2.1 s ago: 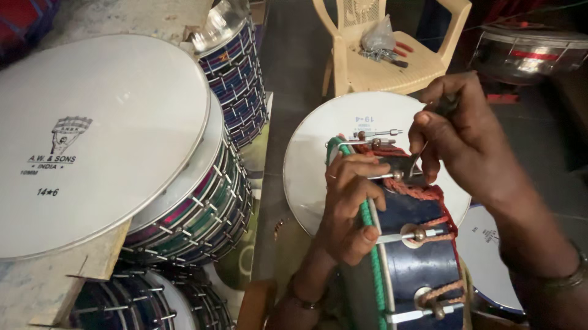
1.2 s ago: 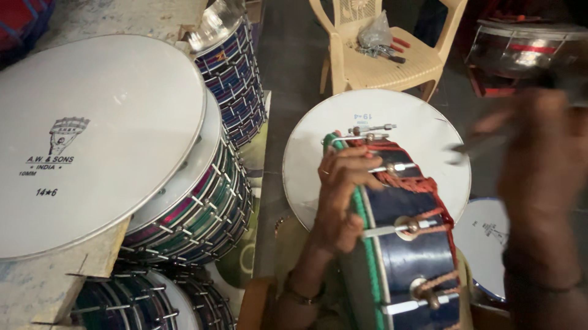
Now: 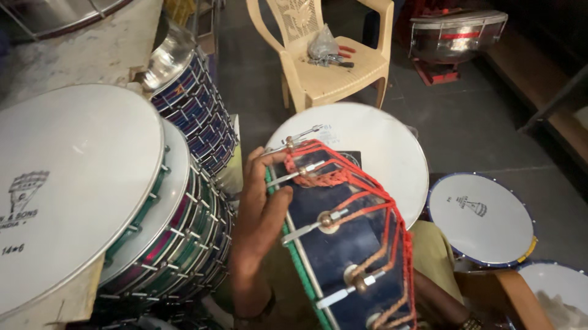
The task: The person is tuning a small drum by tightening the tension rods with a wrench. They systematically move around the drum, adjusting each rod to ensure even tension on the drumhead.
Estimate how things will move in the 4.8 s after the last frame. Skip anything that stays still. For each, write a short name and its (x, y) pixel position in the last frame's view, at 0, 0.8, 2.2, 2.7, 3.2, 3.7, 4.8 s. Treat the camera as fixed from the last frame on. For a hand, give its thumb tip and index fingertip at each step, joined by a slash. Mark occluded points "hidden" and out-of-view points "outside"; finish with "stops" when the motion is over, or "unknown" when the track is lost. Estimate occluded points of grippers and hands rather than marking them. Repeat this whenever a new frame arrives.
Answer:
small blue drum with red rope lacing: (342, 243) (346, 175) (328, 160) (329, 158) (327, 158) (332, 160) (345, 167)
steel wrench: hidden hidden (380, 196) (407, 179) (382, 170) (401, 196) (464, 244)
left hand: (286, 189)/(283, 155) (297, 169)/(300, 141) (311, 151)/(316, 131) (308, 149)/(312, 127) (314, 145)/(318, 124) stops
right hand: (352, 230)/(352, 235) (349, 177)/(355, 177) (398, 195)/(412, 182) (435, 163)/(424, 144) (382, 156)/(395, 139) (414, 193)/(423, 181) (486, 288)/(483, 267)

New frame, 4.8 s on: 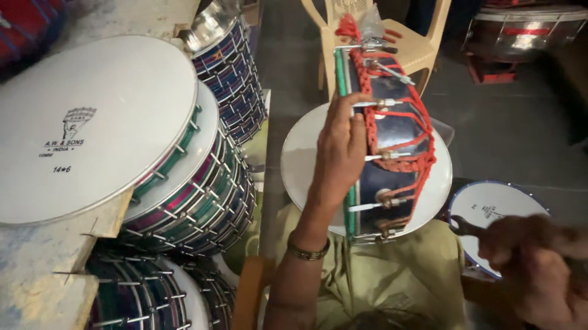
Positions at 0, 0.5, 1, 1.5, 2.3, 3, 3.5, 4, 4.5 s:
small blue drum with red rope lacing: (386, 142) (379, 148) (370, 143) (376, 143) (377, 135) (363, 136) (369, 136) (373, 129) (378, 128)
steel wrench: (501, 238) outside outside outside (417, 223) (435, 172) (451, 194) (453, 155) (435, 219)
left hand: (356, 114)/(365, 97) (349, 110)/(353, 91) (338, 109)/(343, 89) (344, 113)/(352, 94) (355, 118)/(363, 100) (363, 132)/(365, 110) (360, 130)/(365, 108) (362, 123)/(369, 102) (365, 118)/(370, 94)
right hand: (518, 284)/(518, 265) outside outside outside (435, 231)/(446, 222) (438, 175)/(442, 165) (477, 210)/(483, 198) (466, 146)/(479, 143) (410, 209)/(409, 193)

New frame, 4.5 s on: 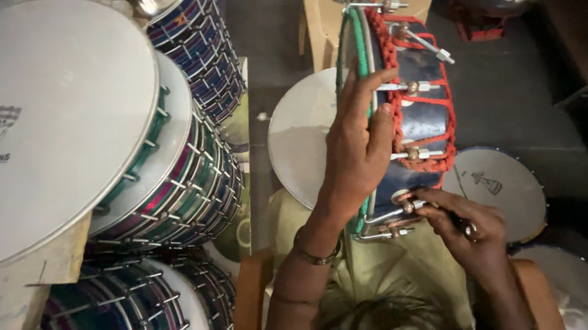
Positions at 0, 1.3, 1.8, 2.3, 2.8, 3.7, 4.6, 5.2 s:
small blue drum with red rope lacing: (400, 119) (390, 111) stops
steel wrench: (455, 220) (444, 220) (445, 220) (444, 213) (457, 242) (461, 232) (437, 231) (460, 217)
left hand: (383, 107)/(389, 74) (368, 212)/(350, 201) (375, 216)/(352, 199) (366, 207)/(364, 199) (360, 206)/(359, 196) stops
right hand: (425, 207)/(423, 189) (418, 204)/(422, 194) (419, 205)/(423, 194) (423, 213)/(432, 201) (459, 249)/(470, 240) (473, 226)/(466, 210) (447, 230)/(438, 220) (479, 214)/(501, 204)

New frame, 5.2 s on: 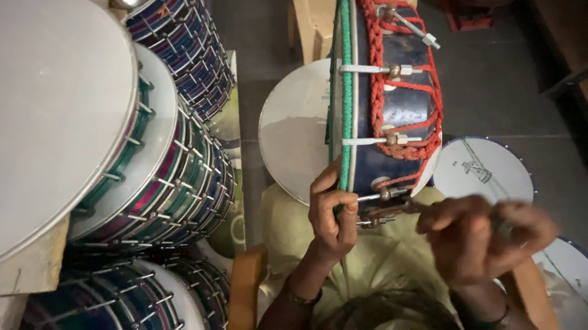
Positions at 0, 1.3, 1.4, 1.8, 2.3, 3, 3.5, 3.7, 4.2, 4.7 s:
small blue drum with red rope lacing: (386, 103) (397, 111) (397, 112) (394, 105) (384, 112) (401, 107) (392, 122) (386, 124) (384, 127) (389, 135)
steel wrench: (459, 215) (525, 175) (508, 182) (446, 169) (437, 120) (490, 133) (505, 170) (475, 168) (473, 81) (534, 134)
left hand: (351, 202)/(350, 194) (382, 132)/(376, 110) (383, 133)/(377, 120) (386, 131)/(377, 121) (381, 132)/(370, 127) (385, 70)/(378, 28) (382, 127)/(387, 115) (381, 132)/(383, 115) (380, 138)/(379, 121) (382, 138)/(380, 125)
right hand: (478, 212)/(502, 202) (562, 172)/(581, 158) (539, 183)/(570, 165) (449, 172)/(470, 165) (435, 104)/(446, 95) (488, 123)/(511, 112) (515, 173)/(541, 164) (487, 153)/(515, 157) (477, 40)/(484, 23) (579, 101)/outside

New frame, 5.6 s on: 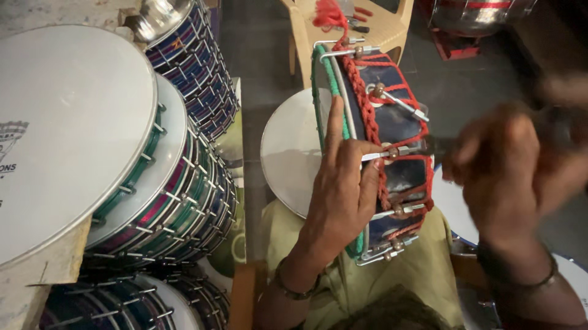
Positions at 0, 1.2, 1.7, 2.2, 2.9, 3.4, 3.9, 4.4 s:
small blue drum with red rope lacing: (375, 151) (383, 149) (394, 161) (404, 187) (407, 177) (399, 171) (406, 180) (411, 170)
steel wrench: (469, 144) (467, 173) (481, 170) (491, 259) (492, 138) (463, 95) (477, 133) (472, 109)
left hand: (376, 158)/(375, 143) (391, 157)/(389, 140) (398, 193)/(398, 179) (402, 146)/(403, 94) (392, 154)/(366, 101) (394, 151)/(373, 92) (396, 154)/(371, 98) (398, 159)/(377, 99)
right hand: (504, 116)/(494, 117) (475, 166)/(505, 155) (477, 149)/(493, 126) (469, 262)/(483, 245) (497, 127)/(535, 114) (464, 72)/(478, 63) (491, 120)/(518, 109) (475, 79)/(490, 65)

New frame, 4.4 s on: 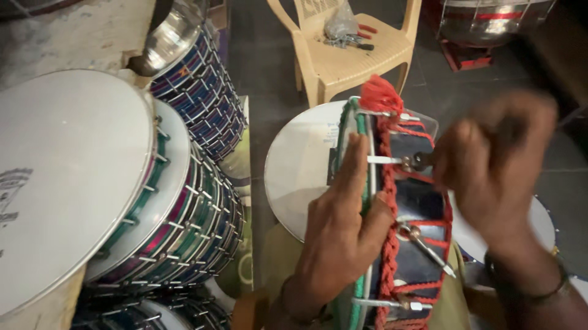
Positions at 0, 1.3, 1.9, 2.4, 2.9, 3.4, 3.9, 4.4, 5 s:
small blue drum with red rope lacing: (395, 215) (321, 224) (330, 224) (357, 164) (359, 163) (349, 162) (350, 173) (348, 161) (338, 174)
steel wrench: (459, 148) hidden hidden hidden hidden hidden (439, 228) (385, 229) (371, 168)
left hand: (382, 201)/(357, 141) (248, 241)/(233, 196) (255, 282)/(230, 225) (293, 245)/(289, 202) (325, 204)/(308, 147) (343, 205)/(332, 187) (324, 210)/(329, 184) (329, 210)/(334, 176) (329, 213)/(334, 184)
right hand: (461, 117)/(476, 103) (377, 192)/(369, 190) (361, 199)/(357, 204) (378, 135)/(383, 143) (372, 141)/(382, 151) (461, 86)/(458, 94) (470, 237)/(491, 219) (424, 227)/(442, 219) (379, 144)/(383, 133)

